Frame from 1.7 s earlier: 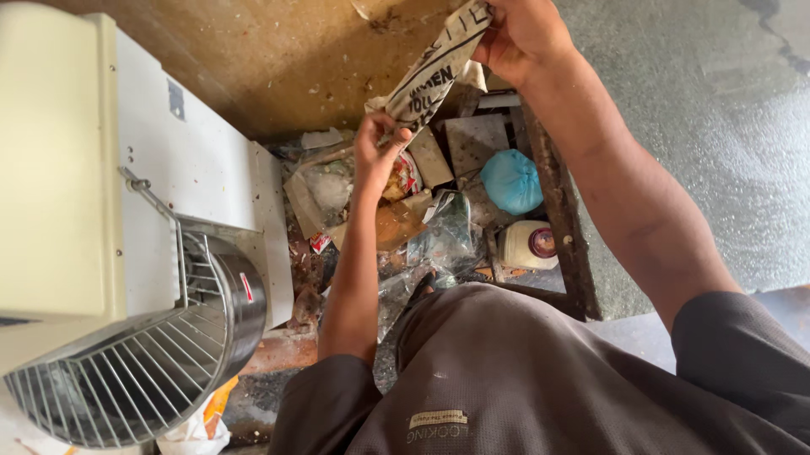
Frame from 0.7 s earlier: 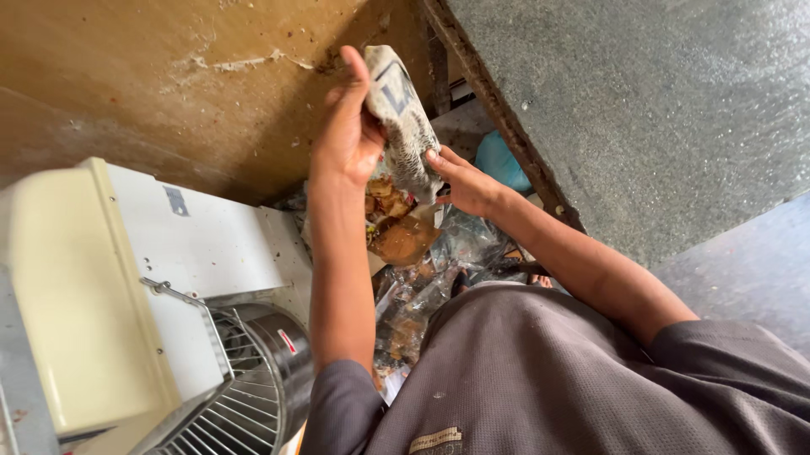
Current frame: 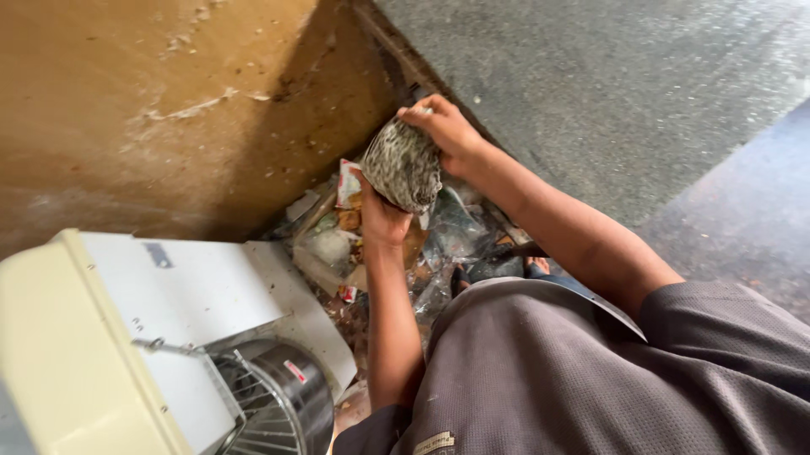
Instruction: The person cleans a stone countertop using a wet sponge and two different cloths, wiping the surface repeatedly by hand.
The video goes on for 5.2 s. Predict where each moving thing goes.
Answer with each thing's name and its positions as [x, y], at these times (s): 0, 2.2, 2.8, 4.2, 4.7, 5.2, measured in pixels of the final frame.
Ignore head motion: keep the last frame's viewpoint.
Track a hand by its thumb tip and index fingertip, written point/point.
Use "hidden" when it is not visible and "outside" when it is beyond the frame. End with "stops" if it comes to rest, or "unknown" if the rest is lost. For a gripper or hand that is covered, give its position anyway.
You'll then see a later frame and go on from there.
beige cloth with black print: [402, 164] hidden [745, 95] outside outside [768, 56]
left hand: [357, 170]/[390, 151] [427, 231]/[431, 233] [550, 208]/[534, 216] [562, 215]/[524, 234] [556, 214]/[520, 225] [718, 122]/[694, 126]

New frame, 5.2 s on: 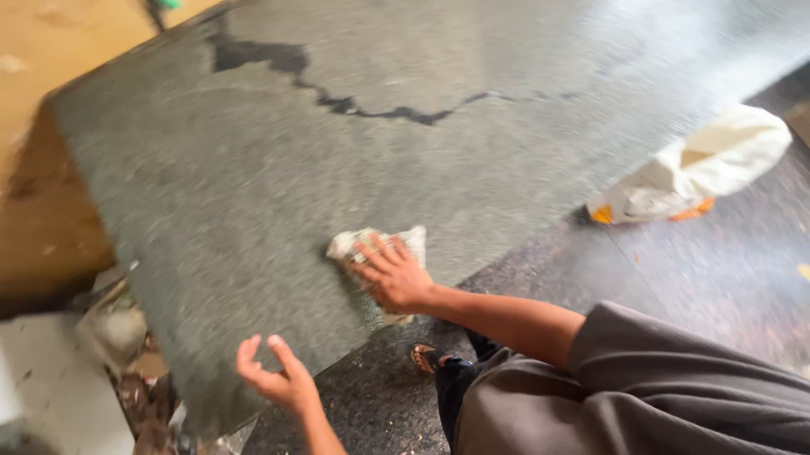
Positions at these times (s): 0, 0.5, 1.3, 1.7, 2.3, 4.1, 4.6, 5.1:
beige cloth with black print: [377, 263] [642, 86] [562, 57] [508, 57] [439, 58] hidden [287, 24] [335, 119]
left hand: [274, 339]/[247, 343] [457, 173]/[440, 175] [593, 32]/[567, 34] [533, 77]/[514, 84] [389, 171]/[380, 171] [397, 116]/[384, 110] [263, 250]/[250, 251] [220, 394]/[205, 407]
right hand: [376, 286]/[357, 256] [638, 100]/[639, 60] [564, 74]/[548, 46] unknown

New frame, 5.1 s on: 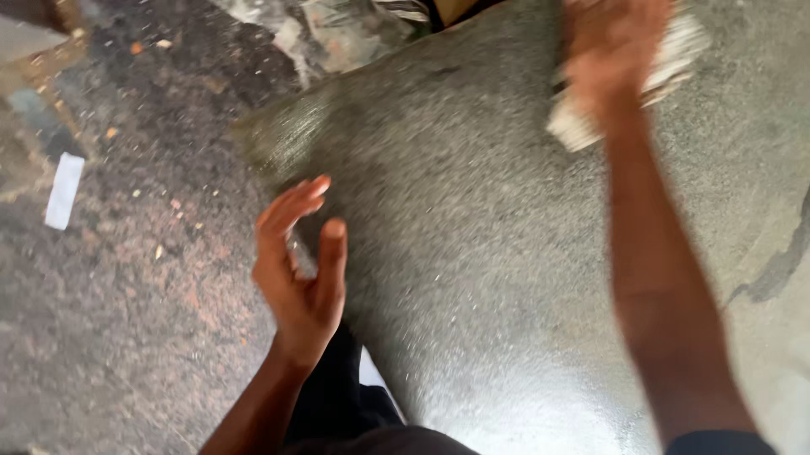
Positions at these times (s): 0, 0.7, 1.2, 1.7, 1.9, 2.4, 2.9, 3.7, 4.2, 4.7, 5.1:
beige cloth with black print: [658, 312] [429, 423] outside outside outside outside outside [417, 426] outside outside outside
left hand: [339, 224]/[317, 199] outside outside outside outside outside outside outside outside outside outside

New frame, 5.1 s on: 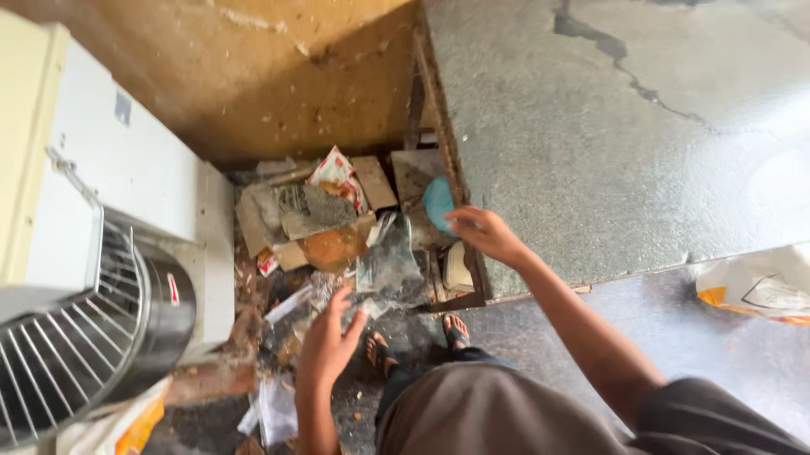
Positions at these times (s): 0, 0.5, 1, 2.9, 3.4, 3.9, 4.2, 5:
pink cloth: hidden hidden hidden outside outside outside outside [435, 257]
left hand: [363, 311]/[345, 290] [464, 310]/[444, 283] [579, 295]/[550, 259] [756, 11]/[689, 5] outside outside [712, 67]/[692, 31] [412, 281]/[402, 258]
right hand: [453, 228]/[447, 219] [576, 238]/[564, 233] [691, 220]/[672, 218] unknown

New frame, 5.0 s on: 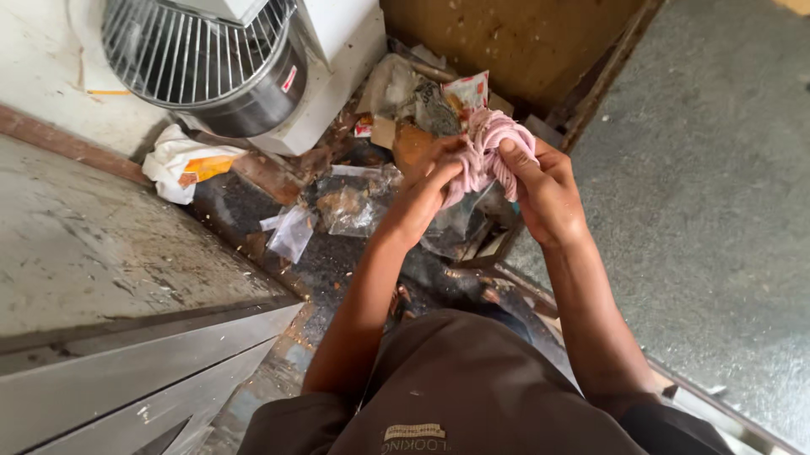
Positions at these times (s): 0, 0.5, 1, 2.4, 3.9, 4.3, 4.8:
pink cloth: [487, 152] [505, 123] [489, 76] [456, 51] [446, 134] [455, 112] [438, 91]
left hand: [453, 159]/[462, 141] [490, 137]/[493, 116] [484, 39]/[489, 46] [478, 38]/[490, 50] [420, 167]/[442, 170] [430, 130]/[420, 123] [430, 66]/[429, 84]
right hand: [506, 145]/[491, 140] [541, 110]/[517, 110] [515, 79]/[503, 85] [469, 76]/outside [480, 119]/[453, 115] [469, 111]/[469, 103] [501, 112]/[500, 114]

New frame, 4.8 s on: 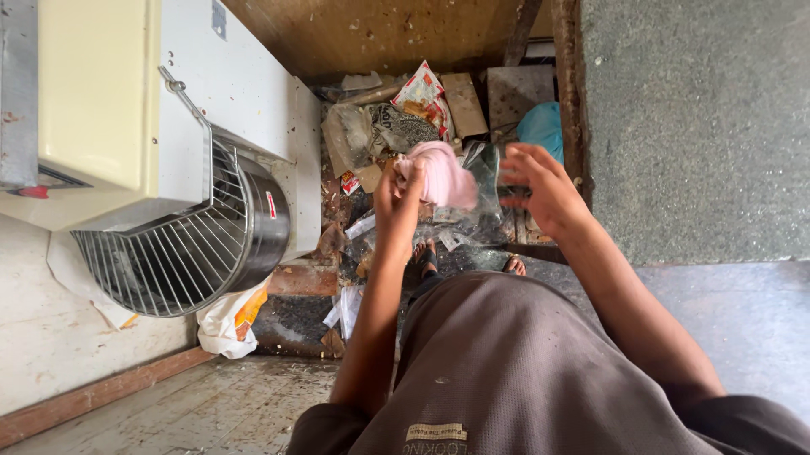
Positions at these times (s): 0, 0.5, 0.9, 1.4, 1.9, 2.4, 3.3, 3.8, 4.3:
pink cloth: [438, 176] [498, 184] [471, 181] [507, 158] [476, 162] [427, 154] [745, 174] [677, 198] [690, 210]
left hand: [420, 166]/[421, 169] [487, 193]/[488, 195] [459, 175]/[461, 176] [435, 169]/[445, 171] [436, 145]/[475, 141] [395, 150]/[426, 140] [535, 174]/[562, 191] [571, 168]/[573, 178] [654, 151]/[651, 160]
right hand: [511, 152]/[503, 146] [530, 156]/[509, 159] [516, 163]/[513, 145] [516, 161]/[508, 144] [589, 138]/[506, 119] [480, 171]/[458, 145] [723, 196]/[732, 176] [631, 208]/[658, 184] [659, 207]/[681, 179]

